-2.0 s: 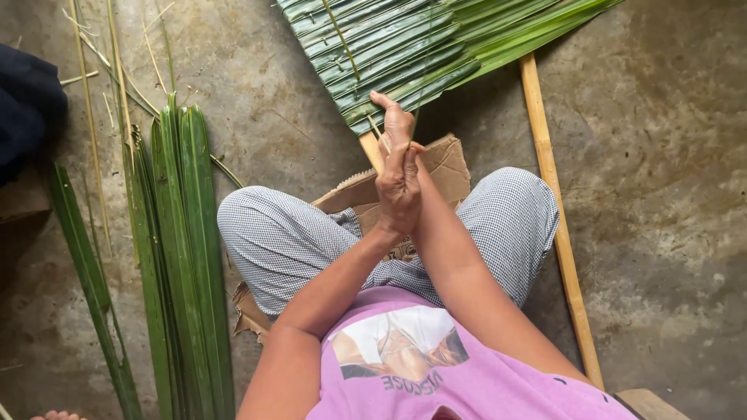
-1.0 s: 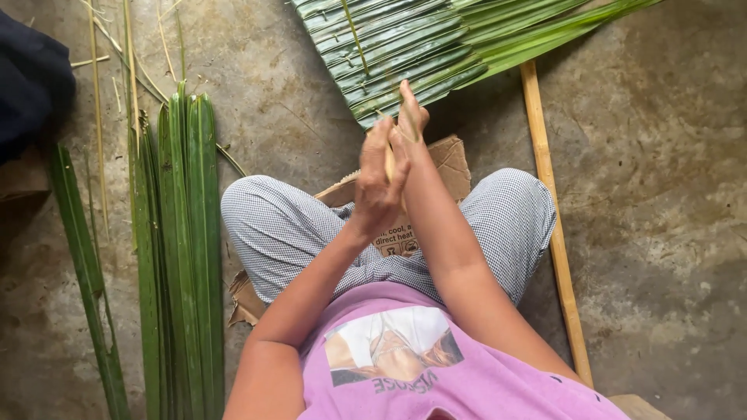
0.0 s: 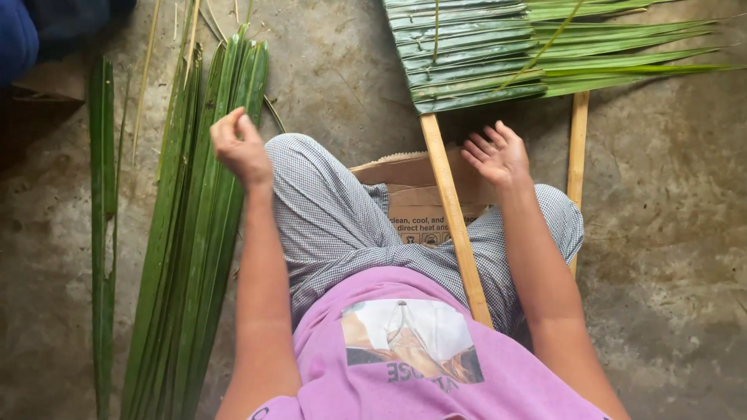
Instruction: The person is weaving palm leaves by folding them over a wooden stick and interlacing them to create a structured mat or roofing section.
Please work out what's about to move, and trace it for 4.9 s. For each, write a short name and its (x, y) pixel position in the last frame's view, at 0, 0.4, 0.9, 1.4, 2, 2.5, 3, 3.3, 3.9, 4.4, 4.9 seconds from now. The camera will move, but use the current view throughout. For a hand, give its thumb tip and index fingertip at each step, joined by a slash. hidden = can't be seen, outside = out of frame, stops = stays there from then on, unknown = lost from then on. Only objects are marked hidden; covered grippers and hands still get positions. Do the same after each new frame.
woven palm-leaf panel on wooden stick: (473, 56) (473, 56) (473, 56) (473, 56) (485, 67) (482, 58) (482, 51) stops
pair of long green palm leaves: hidden hidden hidden hidden (217, 187) (216, 187) (214, 185) (214, 169) (289, 197) (298, 171) (285, 149)
left hand: (246, 119)/(245, 111) (204, 173)/(195, 167) (205, 169)/(199, 164) (227, 159)/(197, 151) (236, 165)/(208, 151) (235, 171)/(216, 166) (236, 174)/(200, 158) (232, 168)/(216, 151) (345, 194)/(355, 173) (403, 117)/(397, 120) (413, 122)/(399, 95)
right hand: (499, 119)/(487, 127) (492, 139)/(484, 139) (495, 136)/(490, 135) (494, 137)/(490, 135) (445, 173)/(438, 178) (447, 169)/(443, 180) (439, 146)/(435, 156) (438, 143)/(444, 136) (427, 180)/(427, 138) (457, 135)/(455, 115) (458, 132)/(459, 132)

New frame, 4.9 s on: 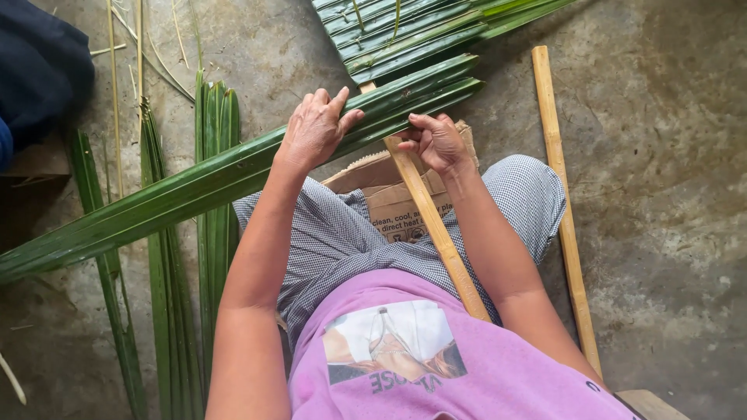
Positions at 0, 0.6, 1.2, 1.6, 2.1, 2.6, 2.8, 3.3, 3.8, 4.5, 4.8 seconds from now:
pair of long green palm leaves: (245, 173) (244, 173) (262, 147) (268, 144) (285, 141) (283, 140) (282, 140) (282, 142) (279, 146) (279, 141) (306, 132)
left hand: (360, 116)/(343, 93) (364, 115)/(349, 100) (383, 96)/(374, 75) (374, 119)/(355, 82) (373, 119)/(355, 84) (371, 119)/(352, 85) (368, 113)/(349, 84) (339, 112)/(336, 115) (348, 112)/(348, 118) (381, 87)/(370, 104) (379, 83)/(374, 93)
right hand: (411, 114)/(412, 114) (422, 102)/(418, 109) (437, 72)/(431, 80) (448, 54)/(444, 59) (447, 50)/(438, 64) (394, 71)/(394, 81) (395, 72)/(395, 80) (394, 72)/(395, 81) (393, 75)/(394, 86) (393, 79)/(399, 88) (395, 74)/(406, 86)

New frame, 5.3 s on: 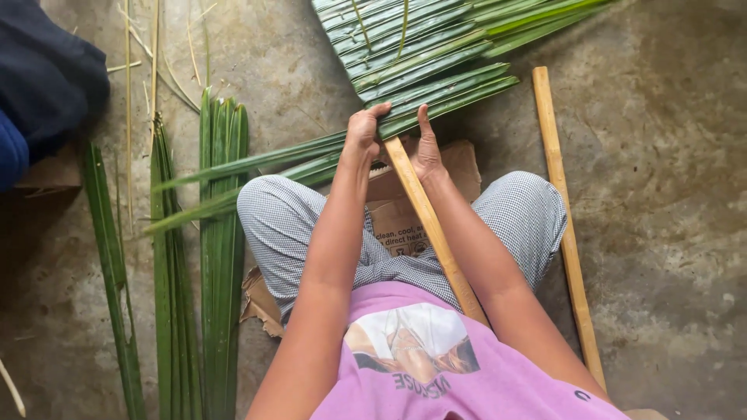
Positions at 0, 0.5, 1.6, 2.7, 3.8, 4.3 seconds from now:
pair of long green palm leaves: (356, 138) (433, 99) (477, 94) (479, 115) (480, 94) (479, 87)
left hand: (388, 104)/(383, 107) (385, 109)/(387, 110) (384, 108)/(386, 108) (361, 117)/(375, 108) (365, 132)/(382, 129) (369, 127)/(385, 127)
right hand: (424, 106)/(395, 113) (447, 83)/(455, 102) (469, 83)/(463, 92) (467, 96)/(474, 113) (463, 81)/(461, 90) (463, 74)/(462, 79)

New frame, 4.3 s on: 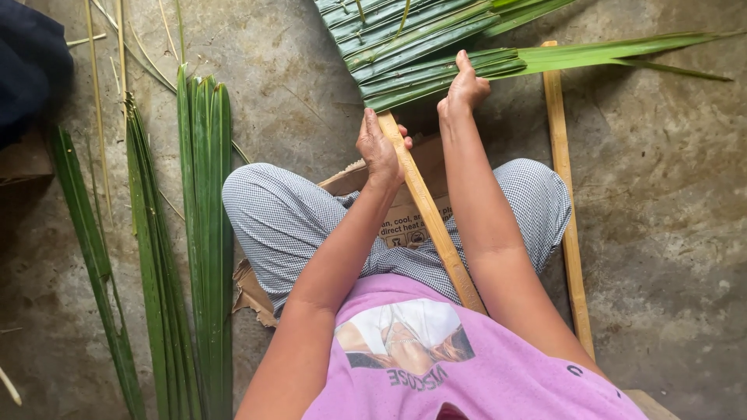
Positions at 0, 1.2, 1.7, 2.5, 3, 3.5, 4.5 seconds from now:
woven palm-leaf panel on wooden stick: (400, 30) (408, 31) (414, 38) (419, 42) (416, 47) stops
pair of long green palm leaves: (481, 66) (468, 56) (466, 62) (467, 68) stops
thin palm stitching strip: (405, 15) (405, 15) (405, 15) (345, 22) (347, 29) (345, 31) (482, 119)
left hand: (366, 111)/(383, 111) (363, 72)/(369, 86) (344, 24)/(339, 17) (357, 53)/(357, 48) (363, 66)/(363, 65) (364, 66)/(364, 64) (362, 72)/(368, 74)
right hand: (465, 53)/(464, 58) (411, 60)/(405, 71) (390, 76)/(389, 80) (389, 76)/(388, 76) (389, 78)/(387, 80) (389, 81)/(389, 83) (388, 82)/(386, 77)

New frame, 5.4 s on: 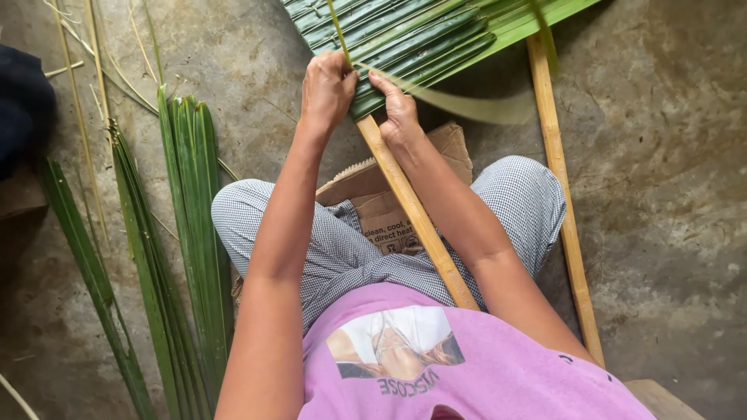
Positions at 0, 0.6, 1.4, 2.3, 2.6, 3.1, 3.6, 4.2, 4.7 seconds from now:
thin palm stitching strip: (490, 110) (488, 68) (509, 107) (516, 103) (517, 107) (520, 111) (524, 115) (526, 109) (518, 104)
left hand: (353, 73)/(346, 76) (353, 90)/(349, 75) (331, 108)/(330, 100) (368, 112)/(364, 106) (371, 114)/(366, 107) (373, 116)/(368, 105) (368, 111)/(368, 107) (369, 113)/(369, 109) (353, 104)/(350, 93)
right hand: (372, 76)/(370, 72) (375, 66)/(373, 65) (377, 70)/(375, 66) (380, 73)/(380, 72) (380, 75)/(380, 76) (380, 77)/(380, 80) stops

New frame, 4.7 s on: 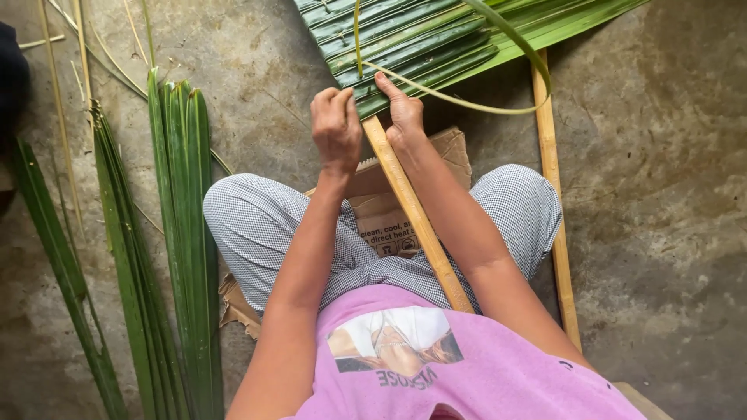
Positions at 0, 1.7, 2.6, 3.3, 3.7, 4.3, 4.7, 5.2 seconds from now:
pair of long green palm leaves: (453, 65) (447, 58) (445, 61) (447, 61) (450, 58) (446, 60) (444, 54) (443, 53)
thin palm stitching strip: (514, 111) hidden (352, 29) (359, 26) (384, 21) (364, 36) (399, 69) (417, 64)
right hand: (380, 78)/(380, 84) (370, 73)/(368, 80) (371, 72)/(371, 82) (375, 74)/(377, 91) (375, 69)/(375, 81) (374, 72)/(372, 81) (370, 70)/(372, 74) (370, 69)/(373, 69)

